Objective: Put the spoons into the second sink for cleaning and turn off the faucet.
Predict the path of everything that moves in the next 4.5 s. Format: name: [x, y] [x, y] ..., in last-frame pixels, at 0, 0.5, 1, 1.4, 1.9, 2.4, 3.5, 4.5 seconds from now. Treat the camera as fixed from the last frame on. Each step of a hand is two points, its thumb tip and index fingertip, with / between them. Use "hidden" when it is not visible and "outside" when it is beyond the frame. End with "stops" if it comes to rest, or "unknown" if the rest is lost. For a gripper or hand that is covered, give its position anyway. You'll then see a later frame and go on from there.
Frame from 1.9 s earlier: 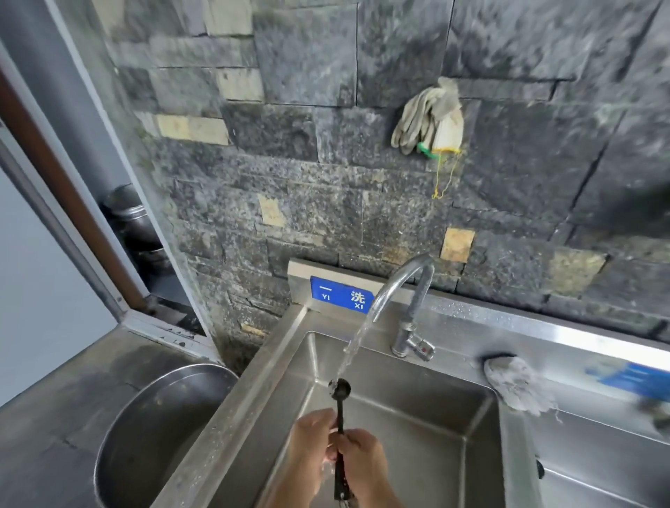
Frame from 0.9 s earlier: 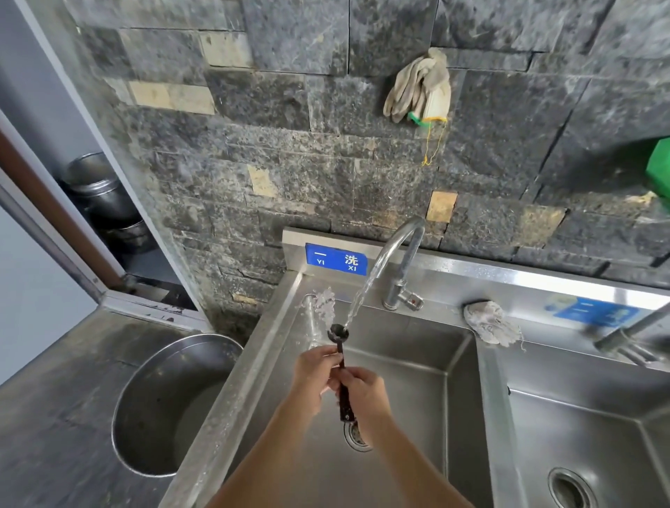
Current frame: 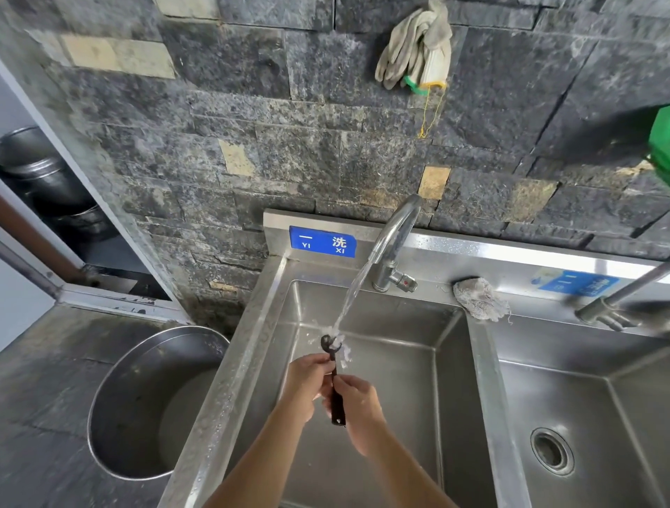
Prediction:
dark brown long-handled spoon: [334, 379] [335, 382] [329, 360] [333, 294] [338, 313] [334, 373] [332, 385] [335, 281]
left hand: [333, 370]/[333, 358] [332, 371]/[338, 371] [332, 348]/[336, 343] [337, 281]/[338, 278] [340, 304]/[341, 298] [334, 365]/[336, 362] [332, 372]/[332, 362] [336, 269]/[335, 261]
right hand: [339, 387]/[326, 396] [331, 390]/[322, 399] [331, 407]/[333, 407] [337, 341]/[335, 338] [336, 359]/[333, 358] [333, 417]/[335, 407] [339, 425]/[325, 426] [343, 322]/[334, 320]

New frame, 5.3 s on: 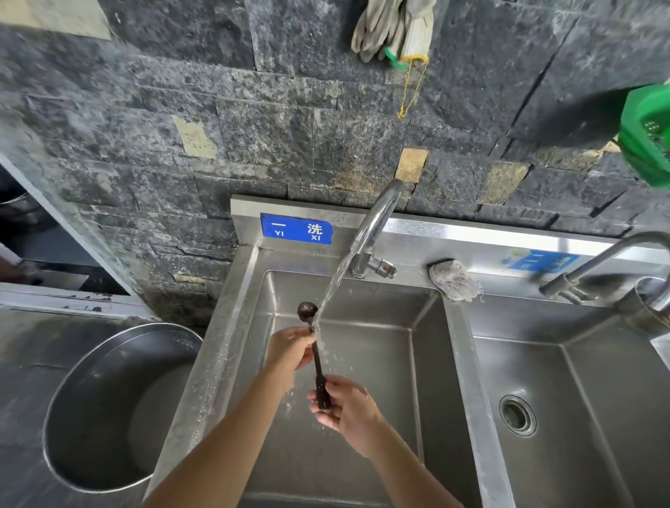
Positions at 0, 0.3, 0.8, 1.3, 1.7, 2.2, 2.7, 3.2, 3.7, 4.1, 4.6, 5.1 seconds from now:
dark brown long-handled spoon: [316, 356] [319, 370] [349, 375] [423, 363] [516, 347] [535, 363] [500, 370] [486, 363] [495, 356] stops
left hand: [314, 341]/[314, 335] [314, 353]/[315, 347] [338, 355]/[338, 352] [407, 347]/[414, 347] [509, 337]/[511, 339] [530, 351]/[540, 348] [491, 362]/[502, 362] [483, 366]/[491, 372] [493, 349]/[495, 350] [502, 315]/[509, 319] [366, 290]/[372, 291] [357, 274]/[359, 246]
right hand: [327, 391]/[314, 384] [331, 403]/[317, 399] [364, 409]/[350, 404] [435, 406]/[433, 402] [512, 364]/[512, 370] [525, 359]/[525, 363] [499, 363]/[491, 367] [480, 364]/[481, 365] [493, 347]/[491, 351] [521, 315]/[505, 328] [421, 280]/[409, 283] [371, 286]/[399, 268]

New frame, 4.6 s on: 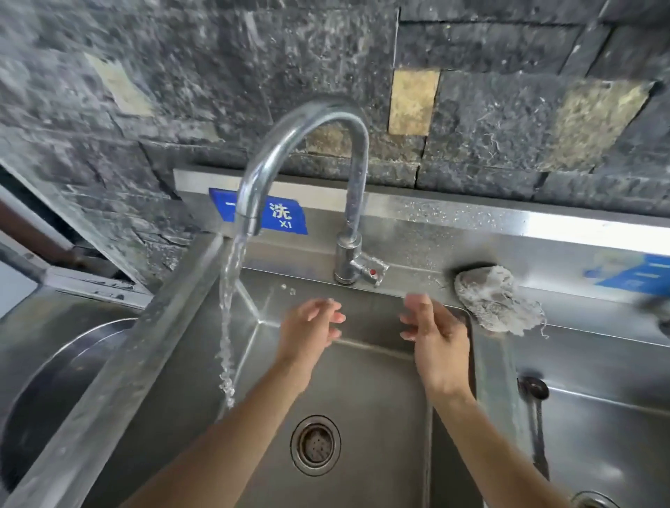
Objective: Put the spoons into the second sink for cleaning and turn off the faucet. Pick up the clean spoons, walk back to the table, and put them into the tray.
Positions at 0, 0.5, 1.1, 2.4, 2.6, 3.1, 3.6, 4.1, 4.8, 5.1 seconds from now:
dark brown long-handled spoon: [564, 436] [564, 436] [564, 436] [564, 436] [564, 436] [548, 430] [546, 435] [579, 438] [669, 401] outside
dark brown long-handled spoon: [538, 427] [538, 427] [538, 427] [538, 427] [538, 427] [515, 415] [511, 421] [519, 426] [575, 359] [652, 279]
left hand: [333, 304]/[342, 307] [325, 278]/[334, 236] [326, 287]/[338, 236] [571, 413]/[561, 400] [545, 431]/[531, 413] [515, 424]/[504, 414] [513, 423]/[506, 413] [526, 431]/[521, 410] [582, 364]/[568, 336] [620, 278]/[617, 281]
right hand: [423, 295]/[404, 298] [341, 299]/[390, 273] [320, 296]/[379, 263] [599, 409]/[588, 399] [570, 425]/[566, 410] [545, 431]/[546, 425] [542, 430]/[538, 426] [573, 442]/[575, 444] [635, 388]/[629, 377] outside

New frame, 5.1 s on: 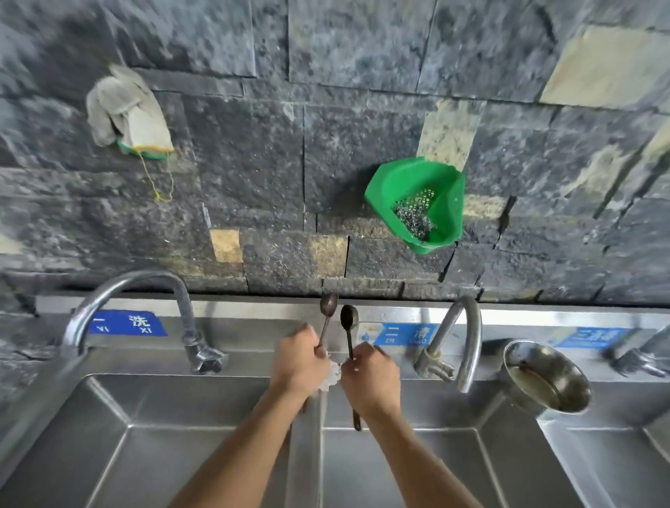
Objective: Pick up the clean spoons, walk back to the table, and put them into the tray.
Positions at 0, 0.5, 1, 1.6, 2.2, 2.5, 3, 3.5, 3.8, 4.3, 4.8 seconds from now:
dark brown long-handled spoon: [352, 364] [332, 351] [431, 499] hidden hidden hidden hidden hidden hidden hidden hidden
dark brown long-handled spoon: [319, 348] [264, 350] [303, 464] hidden hidden hidden hidden hidden hidden hidden hidden
left hand: [317, 347]/[314, 350] [308, 333]/[309, 324] [384, 401]/[384, 391] outside unknown
right hand: [354, 365]/[353, 366] [343, 346]/[345, 340] [446, 465]/[449, 456] unknown

